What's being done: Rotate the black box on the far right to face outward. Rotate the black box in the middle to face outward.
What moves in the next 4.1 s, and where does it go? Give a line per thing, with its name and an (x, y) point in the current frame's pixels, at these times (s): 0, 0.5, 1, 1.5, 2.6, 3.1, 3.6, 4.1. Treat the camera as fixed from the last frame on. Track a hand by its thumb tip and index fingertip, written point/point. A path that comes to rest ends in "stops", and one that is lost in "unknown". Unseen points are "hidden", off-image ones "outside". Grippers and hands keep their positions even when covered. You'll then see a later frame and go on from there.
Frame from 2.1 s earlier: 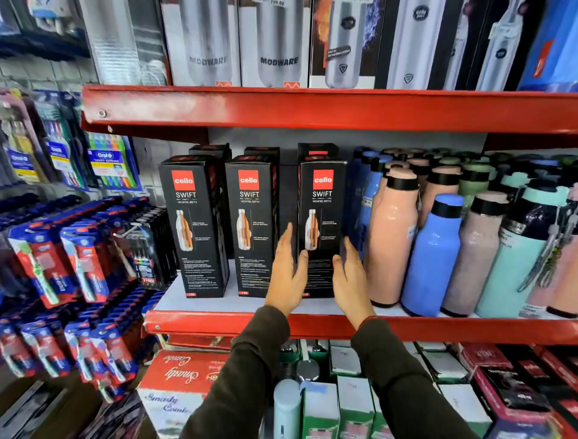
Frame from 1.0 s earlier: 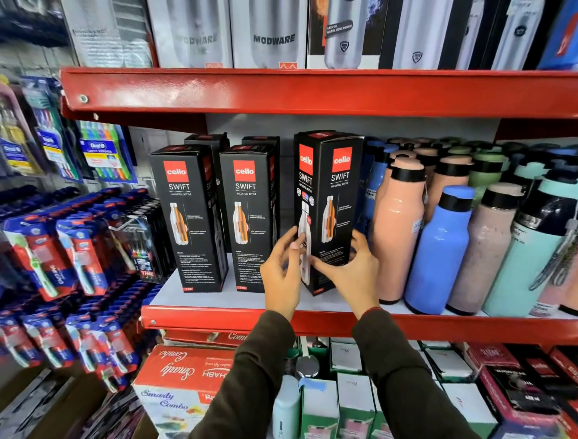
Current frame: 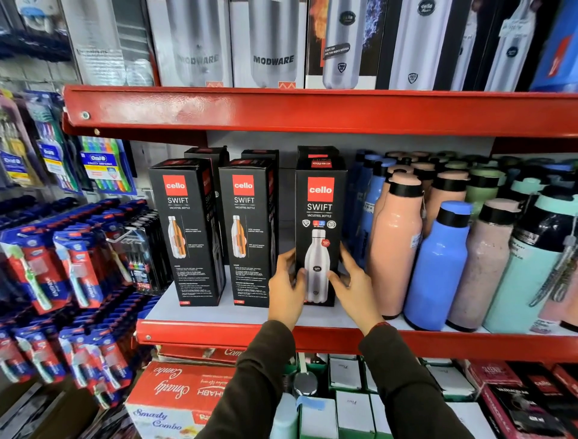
left hand: (300, 272)/(296, 253) (302, 270)/(297, 251) (299, 272)/(295, 254) (253, 267)/(247, 244) (212, 260)/(232, 253) (226, 264)/(224, 247) (231, 268)/(226, 245) (234, 272)/(228, 249)
right hand: (330, 275)/(339, 241) (332, 276)/(341, 244) (335, 279)/(340, 259) (299, 275)/(298, 263) (233, 276)/(271, 246) (241, 279)/(272, 243) (260, 276)/(272, 243) (261, 277)/(273, 248)

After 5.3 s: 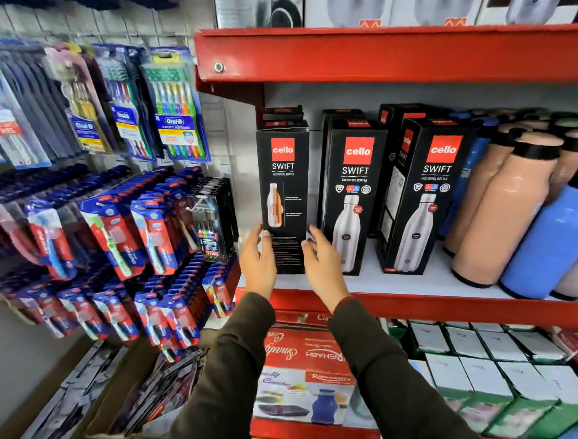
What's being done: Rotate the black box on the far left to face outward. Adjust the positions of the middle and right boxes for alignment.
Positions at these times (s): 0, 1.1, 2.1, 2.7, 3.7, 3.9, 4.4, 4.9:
black Cello Swift bottle box: (352, 199) (352, 199) (352, 199) (352, 199) (352, 199) (350, 200) (349, 203) (353, 213)
black Cello Swift bottle box: (284, 199) (271, 202) (279, 202) (276, 210) stops
left hand: (266, 234)/(264, 222) (249, 228)/(247, 213) (262, 237)/(260, 221) (259, 251)/(253, 233) (331, 242)/(326, 212) (327, 232)/(312, 211) (325, 239)/(321, 226) (329, 255)/(323, 241)
right hand: (305, 241)/(306, 224) (275, 251)/(295, 216) (295, 243)/(303, 217) (297, 253)/(302, 231) (372, 239)/(378, 219) (367, 240)/(374, 225) (367, 244)/(366, 233) (374, 261)/(372, 249)

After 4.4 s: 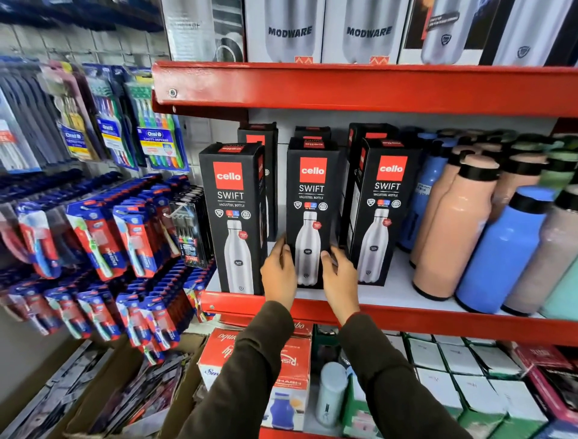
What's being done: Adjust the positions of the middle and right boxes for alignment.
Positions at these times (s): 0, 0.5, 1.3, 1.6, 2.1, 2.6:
black Cello Swift bottle box: (381, 213) (381, 213) (381, 213) (380, 214) (376, 213) (381, 225)
black Cello Swift bottle box: (311, 215) (310, 224) (304, 224) stops
left hand: (285, 247)/(284, 236) (283, 263)/(281, 250) (316, 278)/(304, 252) (364, 252)/(348, 232) (356, 246)/(359, 244) (359, 261)/(357, 255)
right hand: (324, 254)/(326, 244) (326, 271)/(328, 259) (372, 270)/(372, 253) (389, 250)/(403, 236) (391, 252)/(393, 243) (396, 267)/(396, 256)

